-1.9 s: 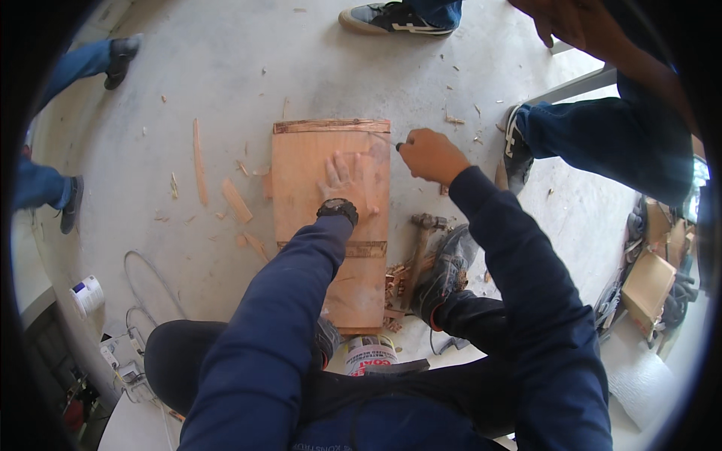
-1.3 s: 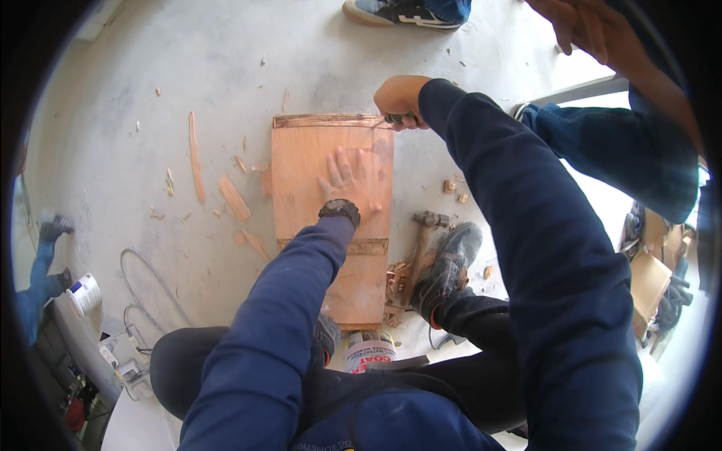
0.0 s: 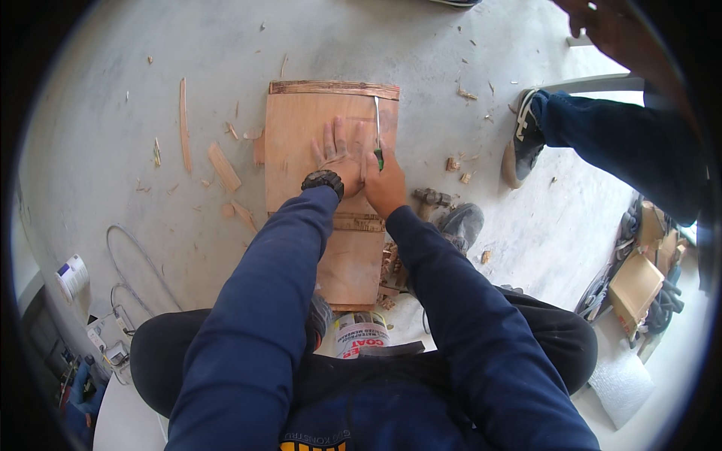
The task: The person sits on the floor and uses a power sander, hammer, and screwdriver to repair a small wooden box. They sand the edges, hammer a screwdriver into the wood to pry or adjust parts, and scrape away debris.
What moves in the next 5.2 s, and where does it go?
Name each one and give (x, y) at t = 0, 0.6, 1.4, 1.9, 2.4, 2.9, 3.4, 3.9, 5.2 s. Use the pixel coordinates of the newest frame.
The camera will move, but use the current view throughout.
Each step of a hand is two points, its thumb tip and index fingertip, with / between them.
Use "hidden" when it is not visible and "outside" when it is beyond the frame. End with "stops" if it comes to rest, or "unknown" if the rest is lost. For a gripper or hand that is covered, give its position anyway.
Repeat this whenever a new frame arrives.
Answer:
green-handled screwdriver: (379, 149) (382, 143) (403, 121) (400, 114) (403, 106) (377, 143) (389, 140) (384, 142) (428, 123)
left hand: (367, 170)/(355, 124) (371, 178)/(356, 125) (376, 181)/(358, 125) (378, 181)/(358, 125) (377, 182)/(360, 125) (369, 174)/(357, 123) (378, 182)/(358, 125) (359, 127)/(340, 96) (330, 142)/(285, 108)
right hand: (372, 153)/(380, 139) (375, 146)/(374, 137) (401, 128)/(405, 133) (389, 118)/(409, 131) (384, 108)/(392, 113) (371, 149)/(380, 128) (382, 144)/(387, 121) (388, 138)/(374, 130) (425, 123)/(434, 128)

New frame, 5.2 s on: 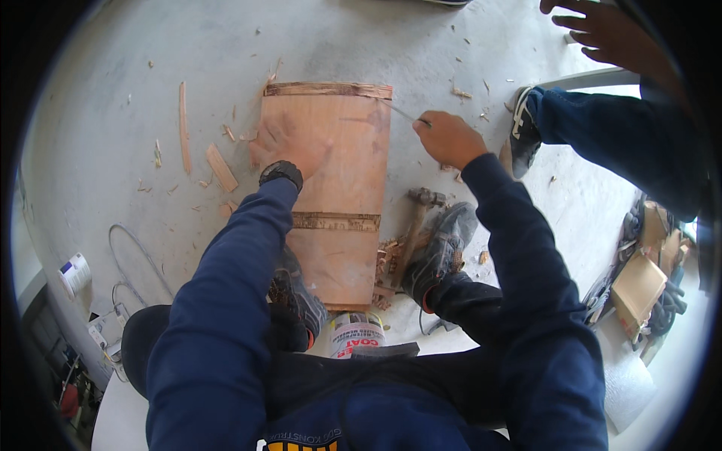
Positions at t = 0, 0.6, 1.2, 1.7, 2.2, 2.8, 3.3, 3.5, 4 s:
green-handled screwdriver: (421, 122) (392, 110) (395, 136) (387, 143) (393, 144) (398, 145) (399, 144) (398, 145) (402, 95)
left hand: (325, 143)/(280, 110) (341, 155)/(289, 116) (343, 151)/(290, 113) (342, 149)/(289, 112) unknown
right hand: (417, 122)/(427, 127) (400, 118)/(407, 127) (395, 124)/(386, 139) (375, 141)/(384, 151) (385, 145)/(394, 156) (395, 142)/(397, 153) (396, 143)/(393, 155) (395, 130)/(391, 144) (393, 87)/(386, 107)

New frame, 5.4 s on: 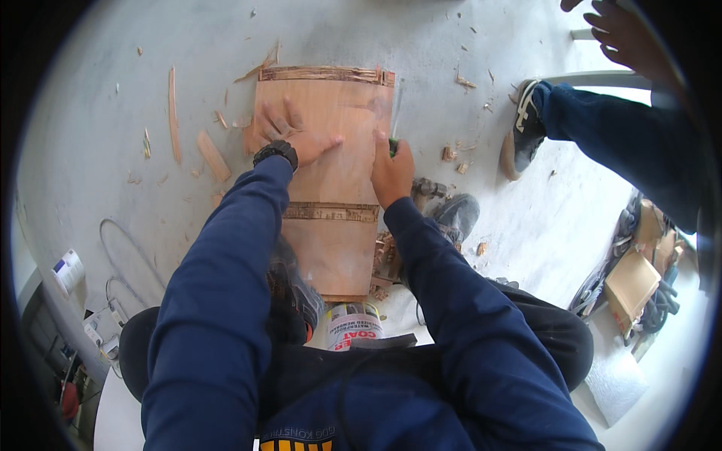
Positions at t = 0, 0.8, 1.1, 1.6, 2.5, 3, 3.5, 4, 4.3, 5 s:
green-handled screwdriver: (394, 138) (243, 75) (370, 106) (385, 127) (378, 129) (348, 99) (353, 92) (345, 71) (322, 93) (328, 118)
right hand: (380, 130)/(383, 149) (223, 113)/(248, 81) (362, 121)/(368, 108) (381, 134)/(384, 119) (374, 136)/(378, 115) (340, 100)/(339, 83) (328, 83)/(323, 83) (317, 67)/(325, 76) (316, 106)/(318, 105) (324, 129)/(323, 110)

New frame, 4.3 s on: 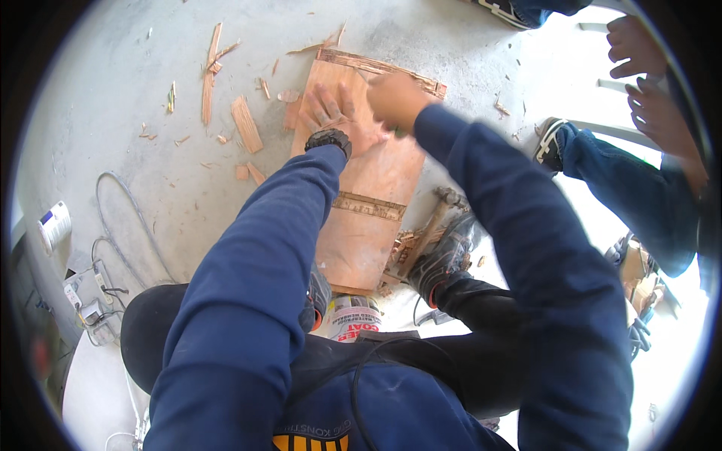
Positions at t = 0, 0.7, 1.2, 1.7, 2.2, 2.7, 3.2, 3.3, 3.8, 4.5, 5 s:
green-handled screwdriver: (372, 87) (372, 112) (381, 50) (434, 162) (471, 166) (500, 108) stops
grooved plywood board: (360, 170) (360, 170) (360, 170) (360, 170) (360, 170) (349, 186) (334, 184) (334, 187) (310, 227) (310, 220) (314, 217)
left hand: (380, 130)/(340, 83) (365, 124)/(339, 85) (380, 137)/(339, 85) (378, 136)/(334, 86) (363, 230)/(356, 192) (324, 210)/(304, 181) (300, 142)/(277, 133) (305, 134)/(287, 124) (279, 177)/(248, 160) (304, 191)/(270, 175) (338, 241)/(336, 219)
right hand: (368, 99)/(367, 98) (370, 123)/(370, 104) (377, 55)/(380, 38) (419, 164)/(428, 169) (437, 176)/(447, 175) (385, 182)/(391, 176) (367, 201)/(382, 199) (354, 210)/(367, 207) (319, 272)/(320, 267) (454, 179)/(458, 174) (520, 294)/(514, 291)

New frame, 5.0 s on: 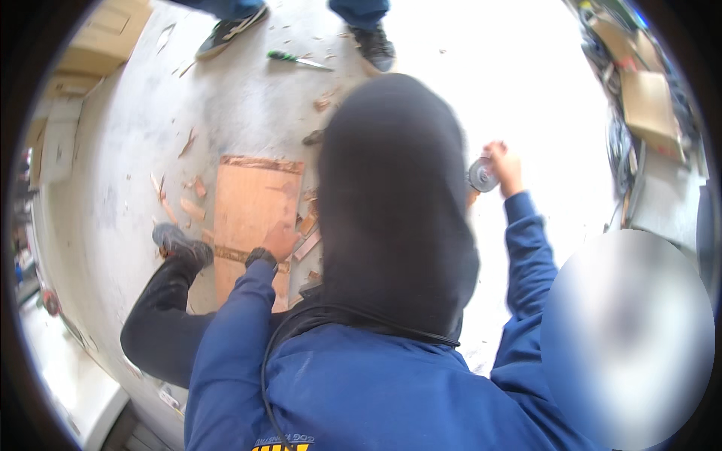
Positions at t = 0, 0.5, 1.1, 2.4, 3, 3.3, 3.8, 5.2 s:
orange angle grinder: (474, 189) (457, 196) (537, 104) (262, 134) (281, 138) (277, 133) (261, 139) (258, 140)
left hand: (296, 236)/(288, 224) (290, 248)/(284, 238) (283, 196)/(276, 191) (310, 152)/(311, 138) (313, 193)/(294, 185) (281, 224)/(235, 206) unknown
right hand: (488, 143)/(485, 149) (442, 196)/(459, 199) (507, 98)/(532, 77) (255, 106)/(258, 131) (280, 154)/(283, 135) (274, 146)/(280, 131) (256, 151)/(262, 136) (254, 151)/(261, 137)

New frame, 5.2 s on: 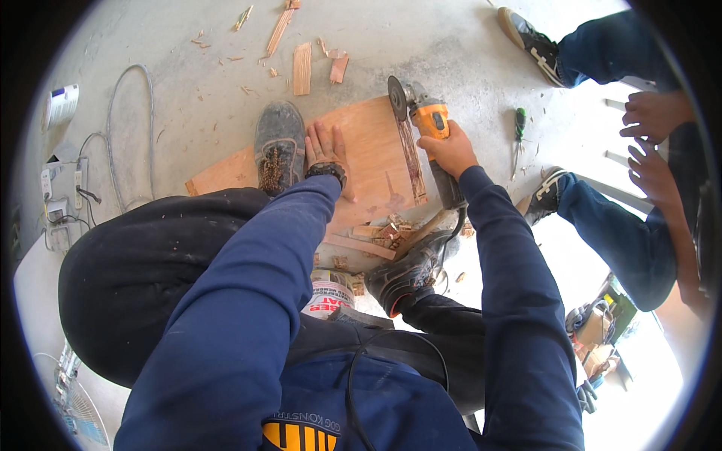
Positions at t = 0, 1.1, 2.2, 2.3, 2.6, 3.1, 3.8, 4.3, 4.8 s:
orange angle grinder: (433, 136) (436, 153) (439, 174) (439, 173) (443, 185) (444, 195) (447, 216) (448, 229) (447, 233)
right hand: (423, 140)/(434, 131) (426, 158)/(438, 149) (430, 181)/(444, 171) (430, 180)/(444, 170) (434, 191)/(448, 179) (434, 202)/(448, 189) (437, 223)/(453, 205) (438, 236)/(455, 215) (437, 244)/(458, 220)

